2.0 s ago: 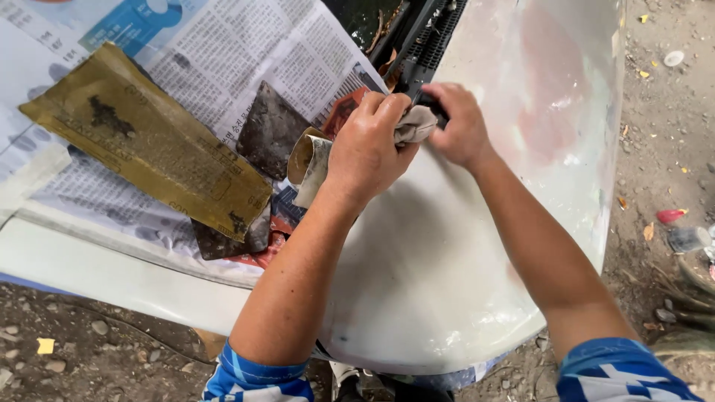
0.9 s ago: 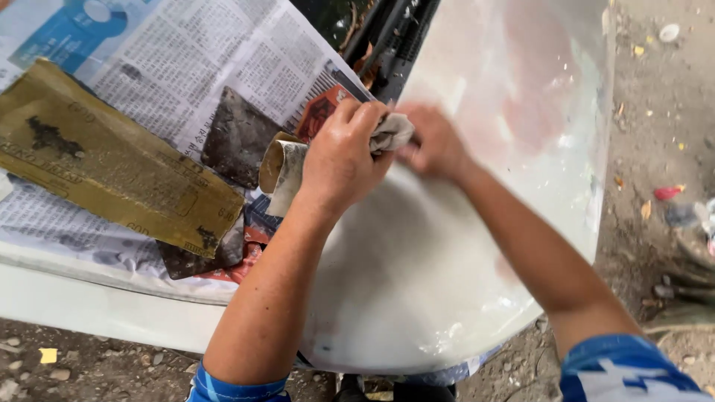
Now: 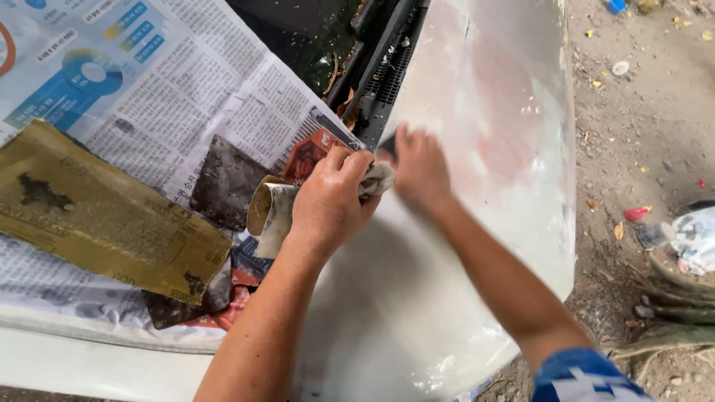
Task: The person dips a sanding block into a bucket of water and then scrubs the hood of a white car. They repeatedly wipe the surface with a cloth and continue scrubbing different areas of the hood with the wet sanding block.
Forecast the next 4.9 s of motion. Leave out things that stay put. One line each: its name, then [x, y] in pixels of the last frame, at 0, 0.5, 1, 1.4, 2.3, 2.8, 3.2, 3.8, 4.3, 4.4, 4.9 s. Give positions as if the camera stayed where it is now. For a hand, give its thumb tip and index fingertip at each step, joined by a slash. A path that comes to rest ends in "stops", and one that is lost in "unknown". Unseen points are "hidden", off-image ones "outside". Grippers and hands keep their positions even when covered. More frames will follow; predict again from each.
black sanding block wrapped in sandpaper: [390, 146] [383, 148] [418, 72] [423, 84] [410, 85] [385, 126] [399, 127] [389, 166] [401, 162] [402, 165] [398, 170]
crumpled grey-beige cloth: [377, 179] [384, 186] [389, 194] [387, 196] [387, 199] [393, 216] [388, 224] [380, 263] [375, 245] stops
left hand: [376, 194]/[370, 159] [377, 197]/[375, 167] [378, 210]/[379, 176] [378, 210]/[381, 178] [382, 214]/[384, 183] [382, 227]/[386, 195] [379, 236]/[380, 212] [404, 259]/[405, 218] [390, 176]/[388, 142] [391, 172]/[386, 143] [385, 178]/[380, 157]
right hand: [389, 148]/[407, 120] [387, 143]/[392, 115] [401, 91]/[416, 73] [401, 101]/[420, 88] [396, 94]/[417, 80] [377, 127]/[395, 101] [391, 131]/[412, 107] [384, 171]/[394, 138] [439, 161]/[424, 144] [422, 170]/[427, 144] [404, 222]/[449, 142]

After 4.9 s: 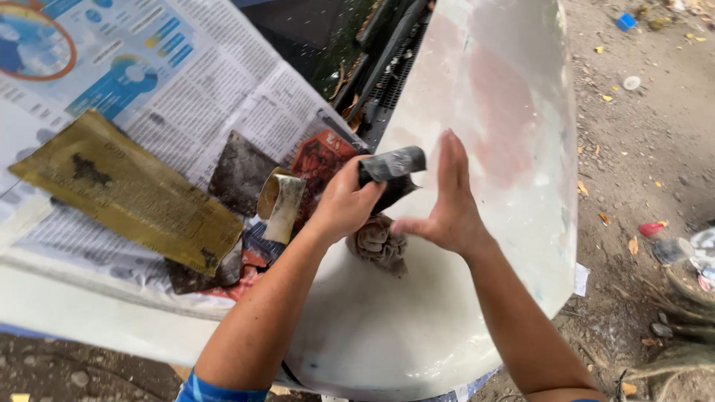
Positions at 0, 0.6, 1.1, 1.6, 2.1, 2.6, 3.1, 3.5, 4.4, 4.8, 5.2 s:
black sanding block wrapped in sandpaper: [391, 172] [238, 95] [190, 96] [230, 94] [262, 97] [269, 105] [272, 108] [278, 109] [282, 115] stops
flat metal scraper: [239, 173] [250, 165] [259, 159] [424, 183] [438, 190] [437, 190] [478, 168] [457, 183] [428, 152] [422, 149] [430, 156]
left hand: [380, 178]/[376, 161] [250, 131]/[209, 96] [209, 123]/[161, 96] [234, 114]/[209, 96] [259, 121]/[243, 102] [265, 130]/[254, 105] [267, 134]/[256, 106] [275, 135]/[262, 110] [278, 138]/[266, 111] [283, 141]/[271, 111] [282, 141]/[272, 112]
right hand: [394, 215]/[432, 146] [323, 165]/[322, 155] [268, 175]/[276, 155] [434, 165]/[429, 155] [434, 208]/[472, 187] [437, 209]/[464, 178] [495, 177]/[492, 166] [466, 179]/[465, 166] [435, 148]/[433, 133] [429, 144]/[427, 128] [437, 151]/[434, 136]

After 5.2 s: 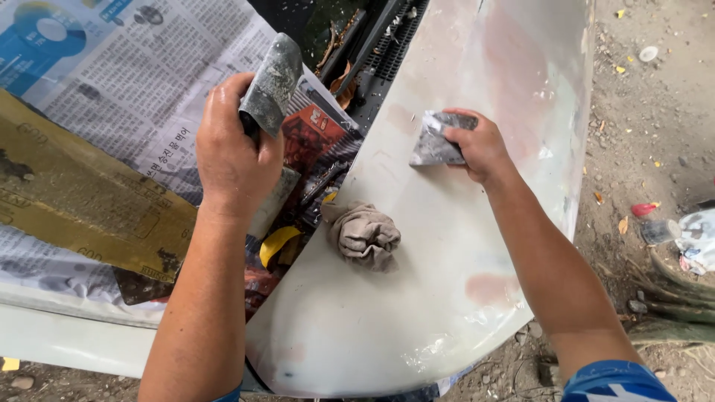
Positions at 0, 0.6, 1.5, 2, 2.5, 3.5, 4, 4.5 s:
black sanding block wrapped in sandpaper: [271, 85] [281, 88] [286, 92] [290, 92] [297, 96] [320, 112] stops
flat metal scraper: [440, 138] [435, 126] [428, 140] [437, 153] [423, 128] [442, 139] [434, 129] [426, 129]
left hand: [267, 115]/[255, 78] [273, 119]/[262, 79] [277, 124]/[270, 82] [282, 124]/[272, 85] [288, 129]/[277, 85] [309, 142]/[302, 100] stops
right hand: [447, 131]/[444, 113] [440, 122]/[436, 105] [435, 134]/[433, 115] [440, 145]/[437, 127] [431, 127]/[430, 109] [444, 130]/[442, 112] [440, 121]/[434, 102] [432, 123]/[429, 103]

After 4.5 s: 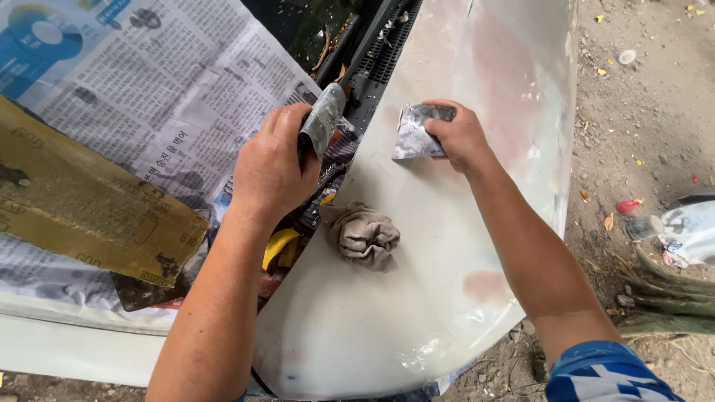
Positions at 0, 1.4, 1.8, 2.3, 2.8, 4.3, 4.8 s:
black sanding block wrapped in sandpaper: [322, 121] [328, 123] [327, 125] [329, 126] [333, 126] [339, 138] [332, 136]
flat metal scraper: [421, 132] [422, 140] [419, 130] [421, 138] [426, 148] [424, 131] [414, 130]
left hand: [311, 148]/[307, 108] [315, 153]/[310, 112] [317, 155]/[315, 116] [319, 155]/[316, 116] [319, 157]/[315, 118] [323, 165]/[322, 124] [320, 163]/[319, 125]

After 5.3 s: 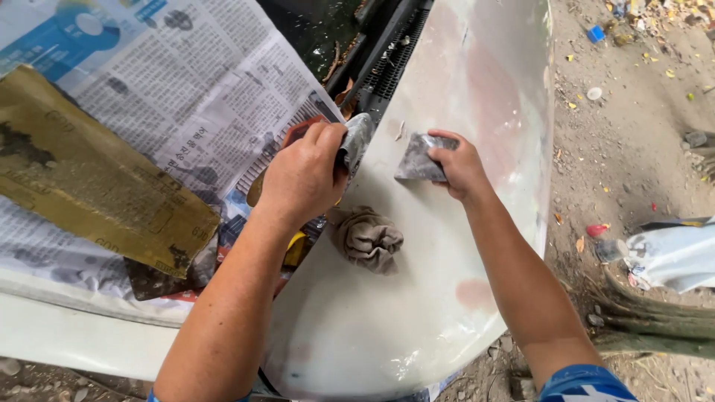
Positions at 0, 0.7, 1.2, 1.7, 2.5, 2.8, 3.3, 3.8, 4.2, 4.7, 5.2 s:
flat metal scraper: [423, 157] [400, 98] [446, 100] [424, 93] [397, 104] [391, 116] [390, 118] [406, 100] [399, 120] [406, 104] [399, 121]
right hand: [428, 149]/[427, 130] [417, 95]/[416, 82] [446, 105]/[460, 83] [431, 104]/[418, 79] [400, 123]/[396, 107] [396, 126]/[393, 117] [396, 132]/[391, 127] [409, 118]/[401, 97] [402, 129]/[395, 117] [409, 123]/[399, 103] [406, 132]/[394, 115]

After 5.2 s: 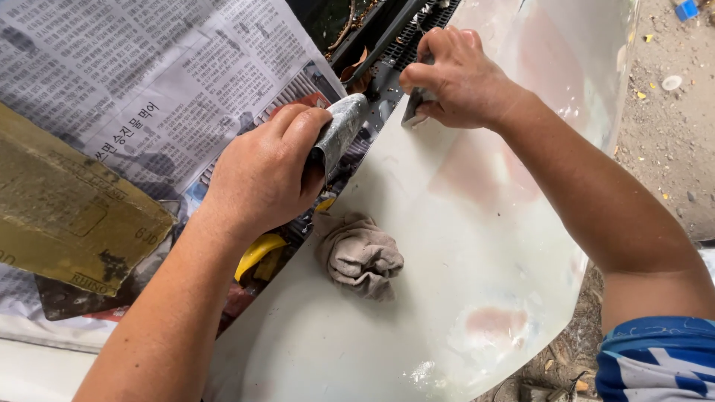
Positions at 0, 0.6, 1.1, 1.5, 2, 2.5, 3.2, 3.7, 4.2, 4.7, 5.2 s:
black sanding block wrapped in sandpaper: [337, 133] [338, 134] [345, 132] [341, 131] [344, 132] [342, 134] [340, 137] [337, 135] [337, 136] [325, 122] [323, 122]
flat metal scraper: [414, 100] [427, 84] [413, 114] [434, 84] [410, 132] [422, 100] [426, 100] [418, 139] [421, 126] [385, 136] [375, 149]
left hand: [317, 171]/[326, 119] [316, 168]/[325, 118] [321, 167]/[334, 115] [316, 167]/[330, 117] [322, 165]/[334, 113] [318, 168]/[330, 118] [316, 170]/[325, 120] [316, 170]/[323, 119] [317, 169]/[323, 118] [305, 154]/[308, 108] [300, 154]/[306, 107]
right hand: [422, 116]/[409, 93] [429, 105]/[423, 79] [412, 128]/[406, 117] [438, 103]/[428, 77] [411, 145]/[403, 128] [429, 114]/[418, 94] [428, 118]/[419, 94] [420, 155]/[409, 135] [420, 135]/[415, 116] [388, 160]/[374, 132] [374, 168]/[367, 147]

